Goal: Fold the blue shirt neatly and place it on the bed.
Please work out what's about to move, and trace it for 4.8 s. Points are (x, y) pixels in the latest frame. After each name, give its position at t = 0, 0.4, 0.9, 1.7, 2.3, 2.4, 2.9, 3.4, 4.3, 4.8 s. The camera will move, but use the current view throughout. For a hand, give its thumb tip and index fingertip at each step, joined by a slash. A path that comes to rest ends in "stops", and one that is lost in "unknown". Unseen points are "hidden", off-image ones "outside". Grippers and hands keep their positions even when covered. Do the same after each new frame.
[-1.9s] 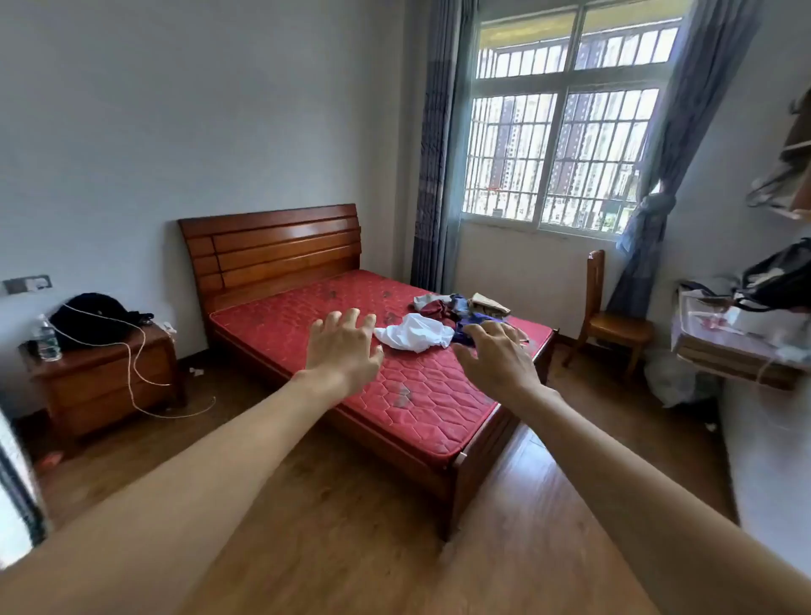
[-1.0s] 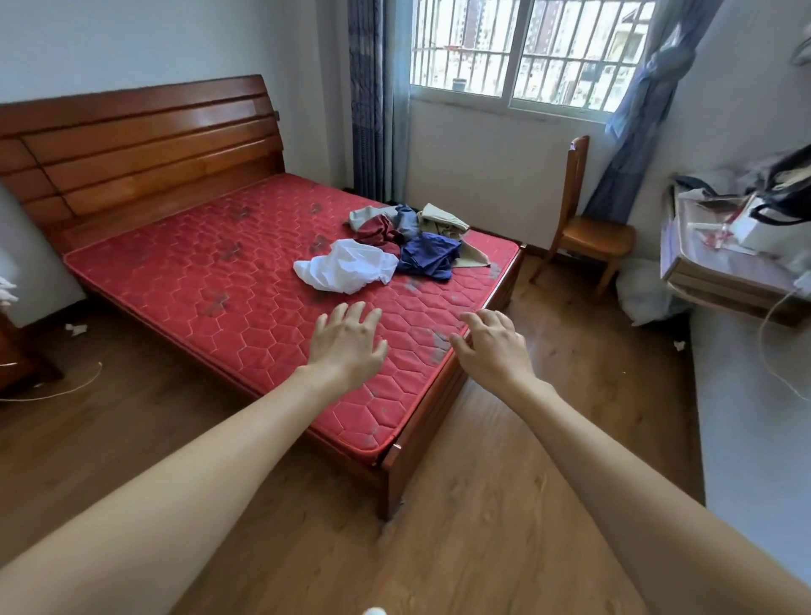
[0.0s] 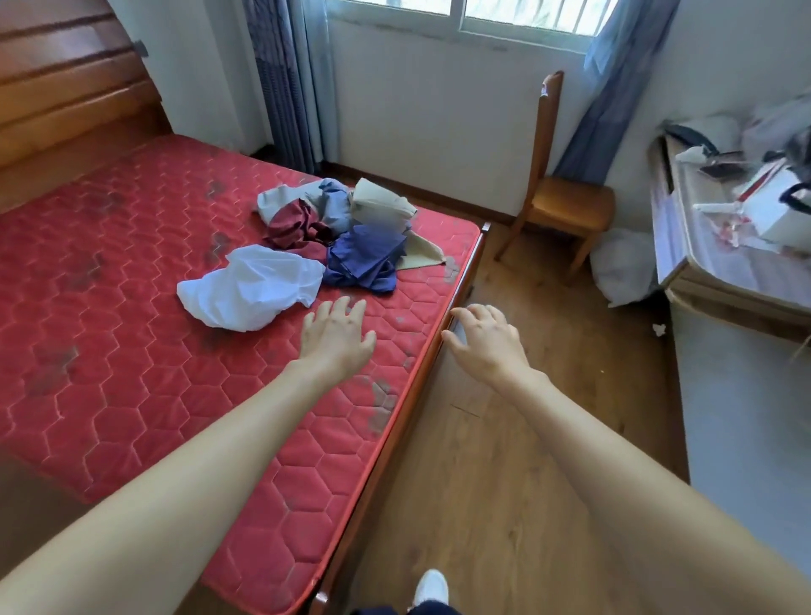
blue short-sleeved shirt: (364, 257) (364, 257) (364, 257) (364, 257) (358, 261) (360, 257) (371, 198) (286, 153) (256, 229) (270, 197)
left hand: (372, 328)/(361, 297) (395, 258)/(383, 239) (400, 201)/(389, 189) (398, 221)/(377, 201) (380, 279)/(377, 268) (379, 272)/(378, 263) (341, 144)/(333, 163) (263, 84)/(266, 74) (163, 16)/(160, 4) outside
right hand: (446, 329)/(455, 308) (451, 251)/(455, 240) (451, 189)/(451, 185) (420, 208)/(411, 200) (411, 252)/(398, 247) (408, 247)/(401, 243) (376, 132)/(372, 134) (312, 44)/(305, 41) outside (227, 10)/(221, 13)

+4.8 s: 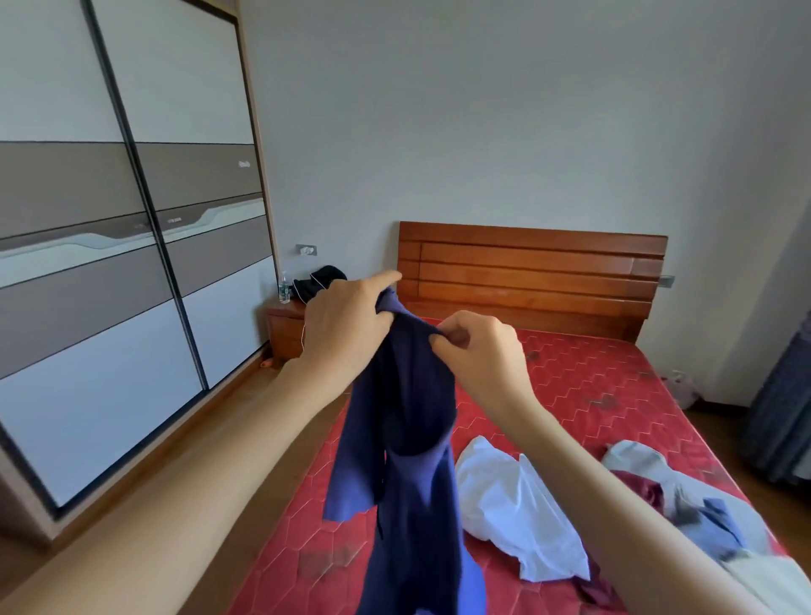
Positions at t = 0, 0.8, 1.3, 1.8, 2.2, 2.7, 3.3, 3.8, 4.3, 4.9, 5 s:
blue short-sleeved shirt: (408, 463) (392, 448) (408, 456) (413, 452) (412, 463) (397, 445) (388, 460) (412, 468) (422, 472) (415, 524) (428, 539)
left hand: (379, 300)/(398, 272) (328, 300)/(355, 302) (334, 342)/(354, 308) (354, 301)/(348, 303) (396, 276)/(396, 290) (376, 284)/(380, 300) (387, 314)/(385, 297) (392, 407)/(380, 419) (350, 434)/(338, 447) (307, 472)/(309, 476) (309, 492)/(311, 496)
right hand: (435, 338)/(432, 337) (462, 305)/(452, 307) (476, 330)/(445, 298) (467, 287)/(483, 289) (415, 284)/(410, 271) (414, 318)/(384, 294) (393, 308)/(398, 300) (428, 296)/(432, 289) (465, 329)/(470, 320) (473, 366)/(480, 359) (475, 386)/(484, 378)

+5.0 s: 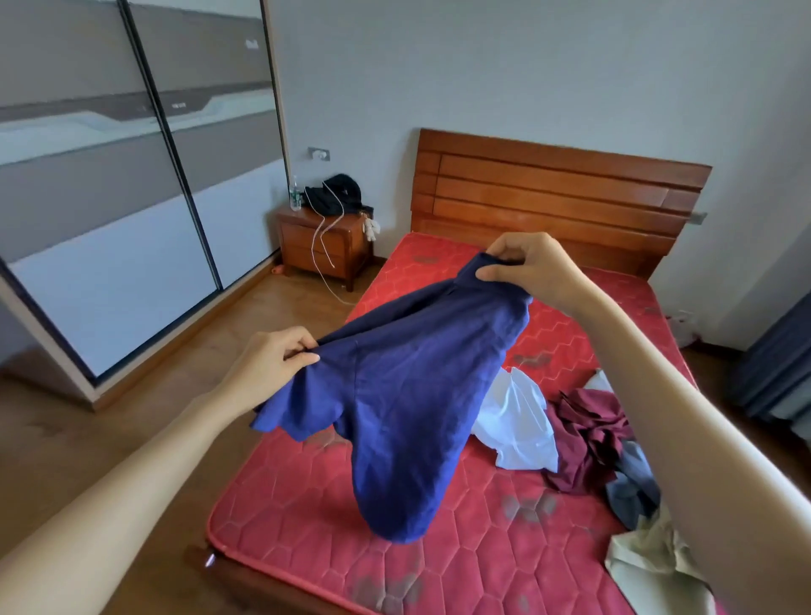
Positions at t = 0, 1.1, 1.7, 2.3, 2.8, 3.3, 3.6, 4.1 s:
blue short-sleeved shirt: (416, 393) (379, 479) (379, 453) (376, 460) stops
left hand: (312, 358)/(314, 359) (318, 425)/(318, 423) (311, 400)/(314, 398) (300, 411)/(293, 411) (363, 397)/(359, 388) (324, 405)/(317, 396) (323, 407)/(319, 396) (362, 433)/(356, 419)
right hand: (477, 275)/(486, 266) (381, 375)/(379, 373) (374, 357)/(373, 356) (367, 393)/(367, 382) (369, 396)/(368, 386) (359, 389)/(358, 379) (370, 375)/(371, 363) (370, 424)/(370, 410)

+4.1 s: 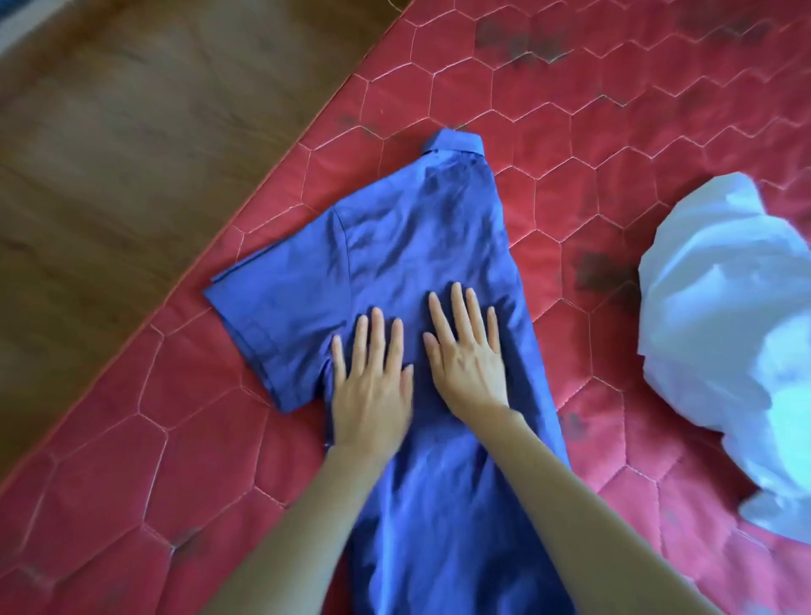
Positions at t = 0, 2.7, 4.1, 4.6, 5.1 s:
blue short-sleeved shirt: (421, 399) (420, 395) (418, 342) (420, 355) (421, 359)
left hand: (408, 365)/(395, 320) (375, 566)/(390, 577) (369, 332)/(349, 360) (364, 357)/(395, 315) (409, 352)/(384, 306)
right hand: (430, 336)/(436, 297) (589, 529)/(570, 543) (496, 321)/(517, 297) (507, 363)/(491, 352) (513, 306)/(509, 295)

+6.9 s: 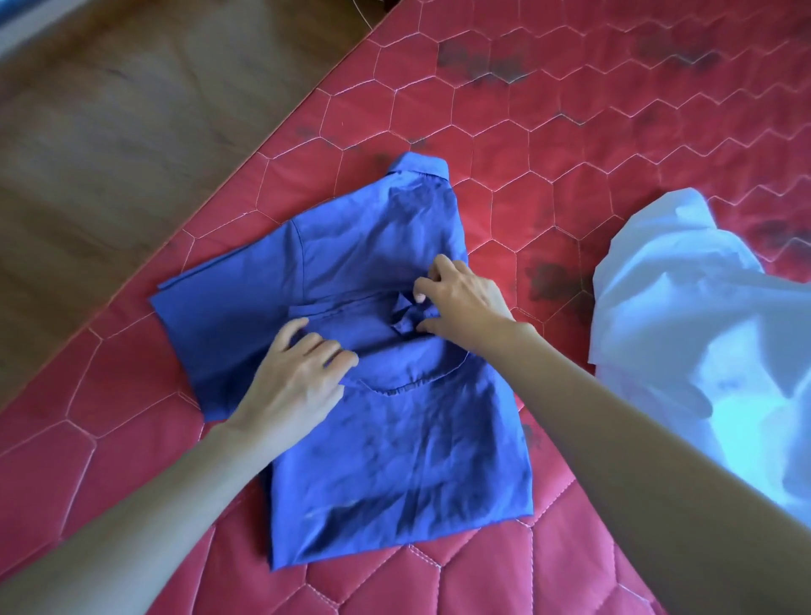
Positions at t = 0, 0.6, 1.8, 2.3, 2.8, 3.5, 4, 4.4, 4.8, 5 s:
blue short-sleeved shirt: (380, 368) (374, 359) (370, 371) (390, 464) (394, 493) stops
left hand: (321, 380)/(335, 366) (314, 323)/(297, 322) unknown
right hand: (419, 321)/(416, 291) (470, 249)/(477, 244) (573, 582)/(566, 578) outside outside outside outside/(544, 561) (398, 452)/(394, 402) (447, 451)/(457, 408) (324, 441)/(337, 377)

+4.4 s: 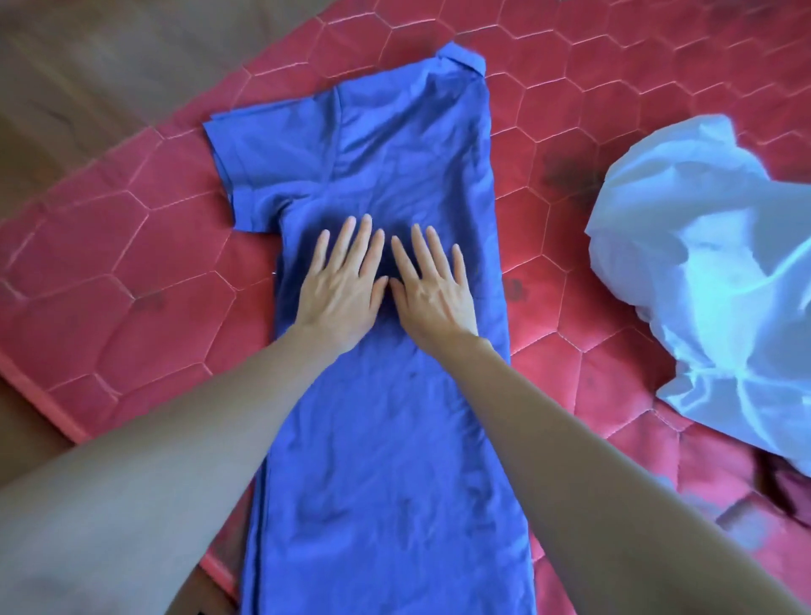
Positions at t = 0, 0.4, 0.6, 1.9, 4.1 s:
blue short-sleeved shirt: (387, 349) (387, 349) (387, 349) (400, 245) (396, 224)
left hand: (379, 278)/(368, 233) (294, 276)/(277, 244) (247, 203)/(247, 170) (234, 125)/(210, 115) (330, 136)/(336, 109)
right hand: (400, 280)/(403, 239) (443, 291)/(459, 256) (338, 245)/(358, 192) (272, 211)/(255, 203) (335, 200)/(351, 188)

